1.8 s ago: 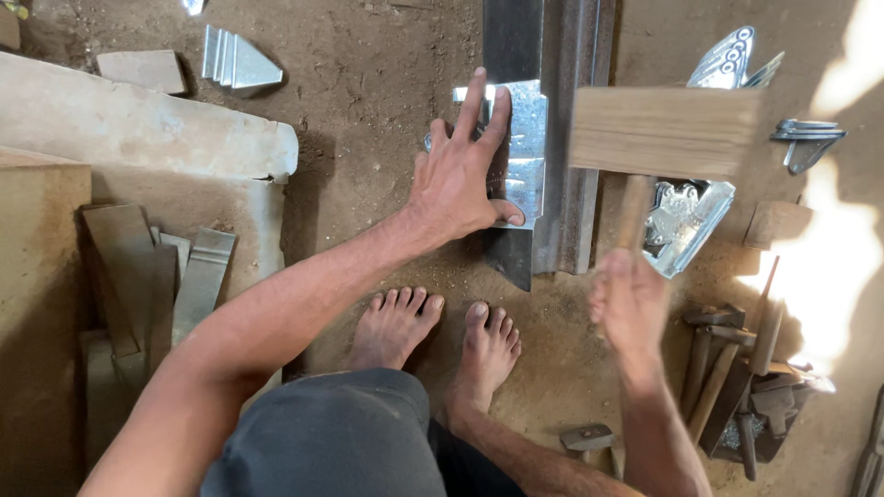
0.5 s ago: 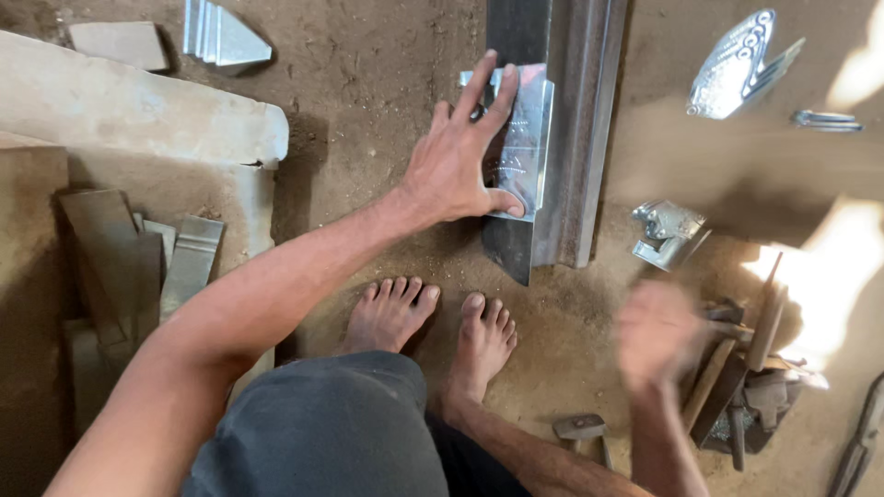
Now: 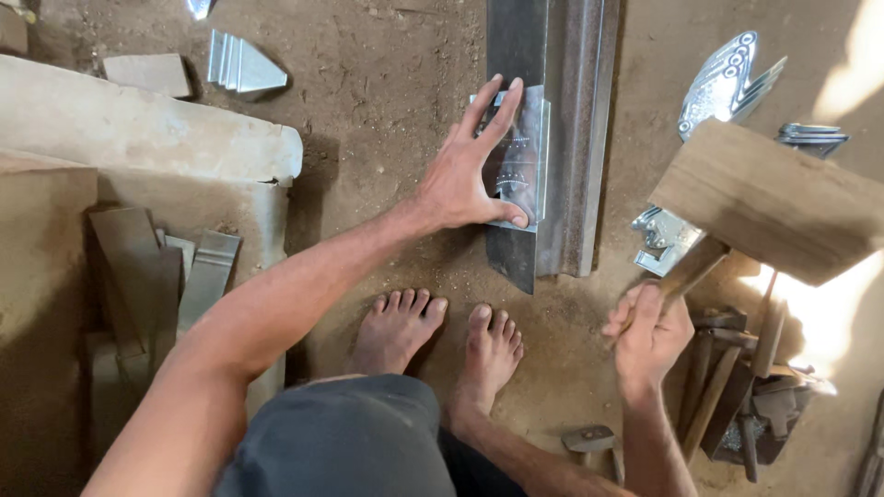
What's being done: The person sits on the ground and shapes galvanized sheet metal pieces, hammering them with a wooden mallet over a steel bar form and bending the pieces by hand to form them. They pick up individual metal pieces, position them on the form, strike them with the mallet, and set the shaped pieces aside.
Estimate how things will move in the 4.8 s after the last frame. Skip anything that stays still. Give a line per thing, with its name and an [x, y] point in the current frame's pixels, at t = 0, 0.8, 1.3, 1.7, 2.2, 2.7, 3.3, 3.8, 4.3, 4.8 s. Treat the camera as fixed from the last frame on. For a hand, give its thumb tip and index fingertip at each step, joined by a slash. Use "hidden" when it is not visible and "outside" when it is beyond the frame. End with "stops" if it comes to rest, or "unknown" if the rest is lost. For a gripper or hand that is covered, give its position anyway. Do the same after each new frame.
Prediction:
wooden mallet: [753, 214] [808, 485] [733, 141] [809, 299] [791, 151] [814, 349] [785, 317] [614, 341] [641, 345] [641, 345]
embossed sheet metal piece: [514, 157] [508, 184] [512, 169] [513, 168] [515, 166] [518, 166] [517, 163] [516, 202] [704, 193] [704, 193]
left hand: [559, 237]/[546, 43] [546, 263]/[543, 98] [548, 250]/[546, 74] [563, 240]/[561, 71] [566, 238]/[569, 68] [565, 231]/[565, 68] [565, 230]/[561, 68] [486, 226]/[516, 199] [593, 258]/[606, 218] [426, 341]/[405, 350]
right hand: [651, 284]/[627, 296] [789, 448]/[742, 413] [666, 246]/[639, 268] [818, 335]/[764, 317] [724, 286]/[680, 265] [794, 364]/[766, 337] [669, 348]/[653, 354] [612, 372]/[641, 373] [623, 372]/[639, 369] [639, 296]/[661, 292]

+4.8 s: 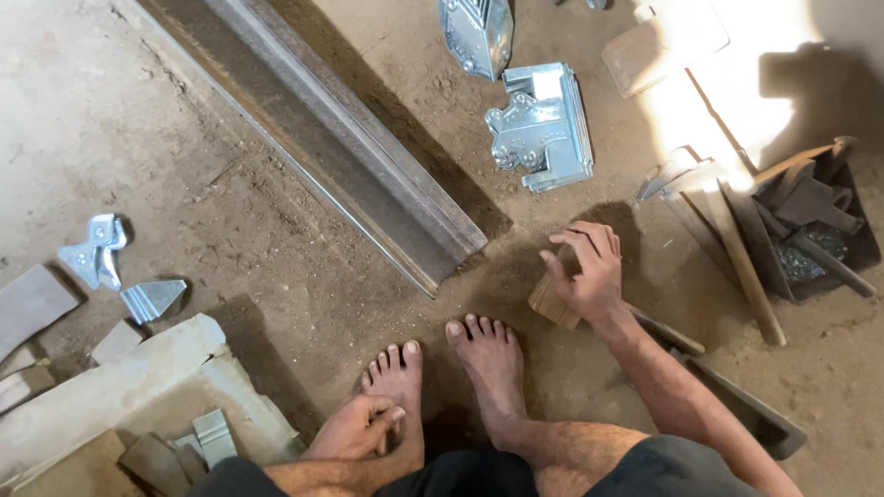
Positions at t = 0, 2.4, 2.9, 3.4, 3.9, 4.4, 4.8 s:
long steel rail: [318, 131] [318, 131] [318, 131] [318, 131] [318, 131] [318, 131] [325, 161]
left hand: [403, 412]/[395, 428] [161, 390]/[119, 389] [152, 411]/[103, 411] [390, 312]/[417, 316] [417, 282]/[421, 275] [419, 275]/[425, 271] [424, 275]/[422, 268]

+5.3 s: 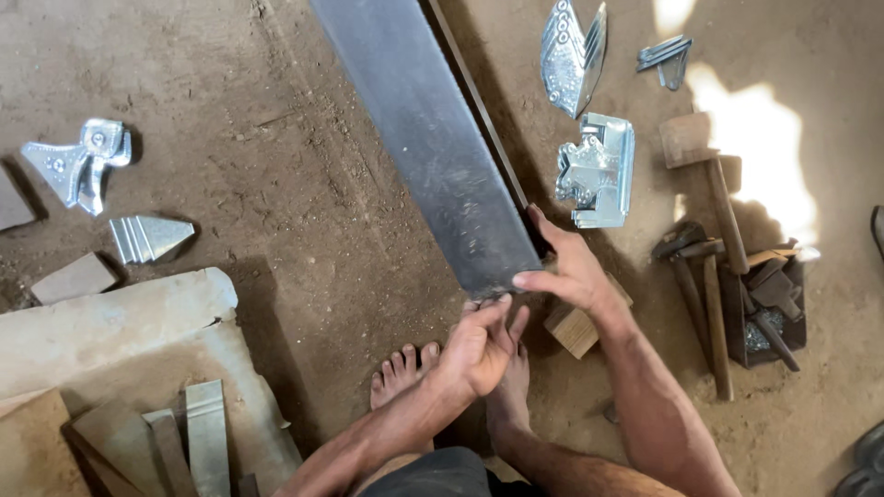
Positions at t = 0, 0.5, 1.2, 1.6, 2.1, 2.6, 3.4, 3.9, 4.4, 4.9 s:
long steel rail: [431, 145] [484, 128] [457, 161] [458, 187] stops
stack of embossed sheet metal pieces: [597, 171] [597, 171] [597, 171] [595, 188] [480, 311] [494, 302] [501, 302] [497, 305] [490, 293] [469, 299]
left hand: [502, 294]/[495, 279] [538, 266]/[519, 236] [462, 298]/[465, 277] [398, 314]/[402, 291] [468, 335]/[425, 239] [504, 317]/[465, 225] [500, 308]/[478, 243] [489, 305]/[476, 247] [411, 278]/[410, 235] [468, 310]/[438, 246]
right hand: [518, 277]/[531, 202] [563, 224]/[559, 228] [554, 211]/[573, 165] [568, 216]/[573, 148] [496, 347]/[479, 284] [505, 335]/[486, 275] [498, 343]/[494, 271] [498, 340]/[491, 272] [523, 328]/[530, 252] [502, 339]/[496, 277]

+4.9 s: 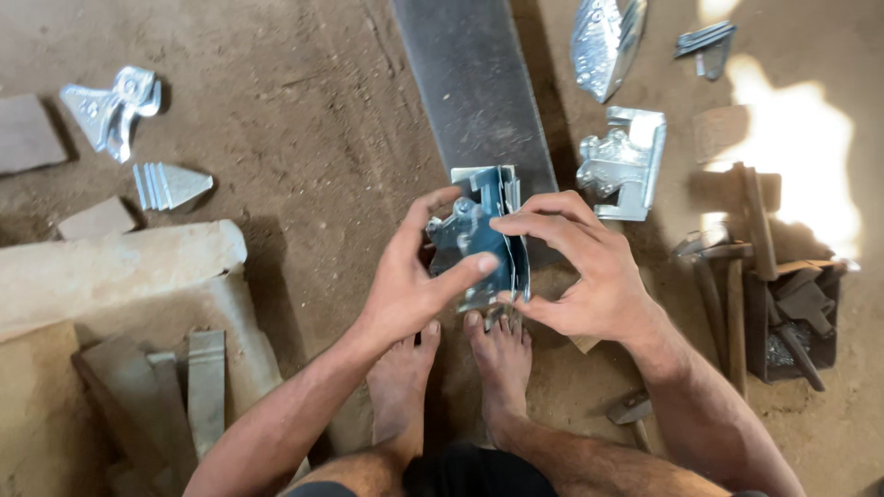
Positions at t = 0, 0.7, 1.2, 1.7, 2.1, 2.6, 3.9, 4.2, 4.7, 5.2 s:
stack of embossed sheet metal pieces: [481, 242] [464, 229] [470, 225] [333, 210] [329, 210] [337, 208] [329, 209] stops
stack of embossed sheet metal pieces: [623, 163] [623, 163] [623, 163] [623, 163] [640, 167] [563, 212] [503, 239] [493, 239] [493, 240] [499, 244]
left hand: [479, 260]/[453, 196] [413, 250]/[404, 191] [394, 229]/[406, 197] [318, 199]/[291, 158] [323, 229]/[258, 168] [306, 247]/[292, 193] [477, 239]/[452, 172] [520, 278]/[443, 163] [496, 272]/[441, 168] [482, 268]/[434, 169]
right hand: [513, 293]/[511, 222] [470, 294]/[462, 230] [456, 280]/[462, 207] [574, 203]/[558, 131] [601, 192]/[620, 121] [549, 262]/[563, 186] [512, 297]/[530, 203] [494, 300]/[506, 220] [501, 300]/[511, 224] [513, 302]/[522, 224]

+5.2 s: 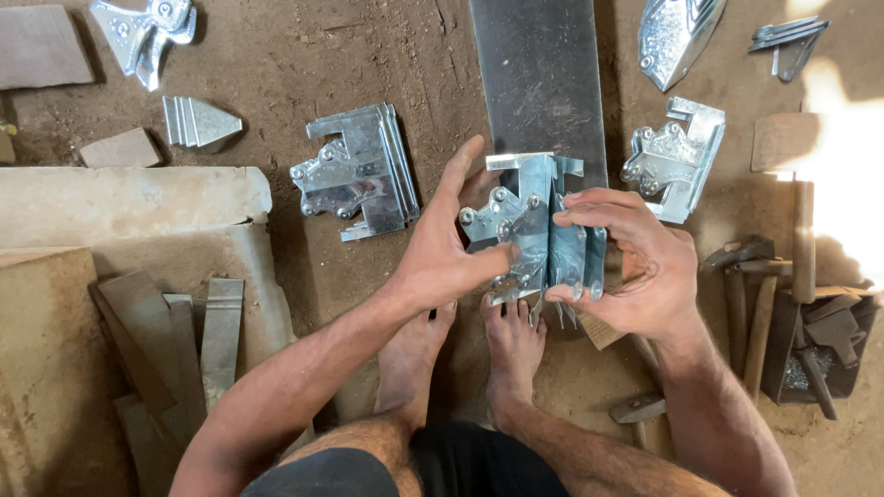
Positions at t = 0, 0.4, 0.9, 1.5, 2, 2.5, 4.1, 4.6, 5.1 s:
stack of embossed sheet metal pieces: [533, 231] [519, 230] [524, 219] [517, 227] [540, 226] [501, 221] [389, 166] stops
stack of embossed sheet metal pieces: [674, 159] [674, 159] [674, 159] [674, 159] [674, 159] [674, 159] [577, 215] [558, 214] [553, 212]
left hand: [514, 255]/[475, 140] [522, 260]/[463, 148] [520, 238]/[483, 148] [472, 210]/[457, 153] [476, 222]/[453, 150] [475, 225]/[451, 164] [524, 339]/[493, 333] [569, 241]/[543, 139] [538, 228]/[529, 153]
right hand: [544, 295]/[568, 213] [533, 291]/[558, 218] [530, 286]/[555, 218] [529, 300]/[558, 214] [575, 287]/[610, 186] [603, 174]/[631, 134] [564, 263]/[592, 178] [540, 268]/[575, 186] [542, 265]/[579, 187]

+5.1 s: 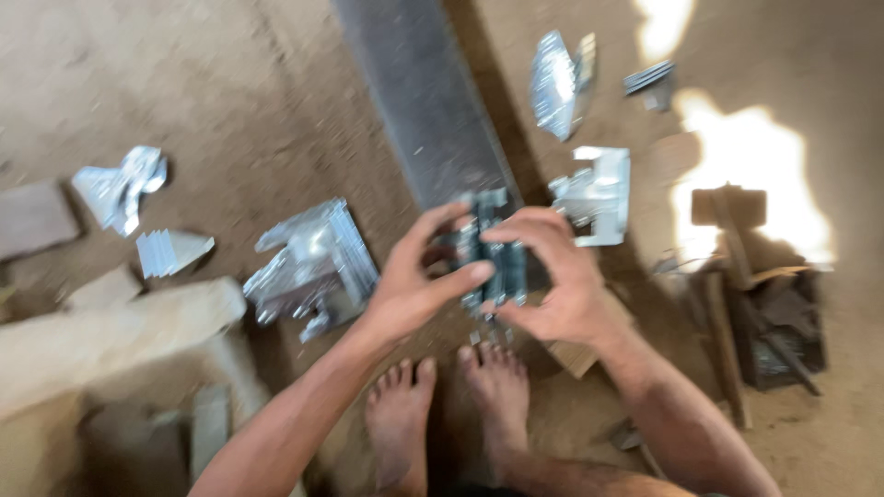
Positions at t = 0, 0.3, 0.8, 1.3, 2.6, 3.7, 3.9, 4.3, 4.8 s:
stack of embossed sheet metal pieces: [489, 260] [462, 262] [458, 263] [454, 263] [443, 264] [450, 254] [463, 256] [455, 265] [444, 265]
left hand: [477, 276]/[460, 215] [435, 257]/[431, 215] [440, 277]/[423, 210] [441, 273]/[414, 213] [421, 269]/[394, 216] [397, 245]/[383, 203] [392, 267]/[385, 231] [417, 268]/[398, 233] [438, 304]/[400, 236]
right hand: [488, 307]/[495, 236] [481, 324]/[491, 245] [479, 321]/[469, 254] [472, 318]/[455, 255] [484, 319]/[481, 245] [520, 299]/[519, 221] [531, 300]/[544, 207] [461, 330]/[461, 251] [432, 316]/[418, 258]

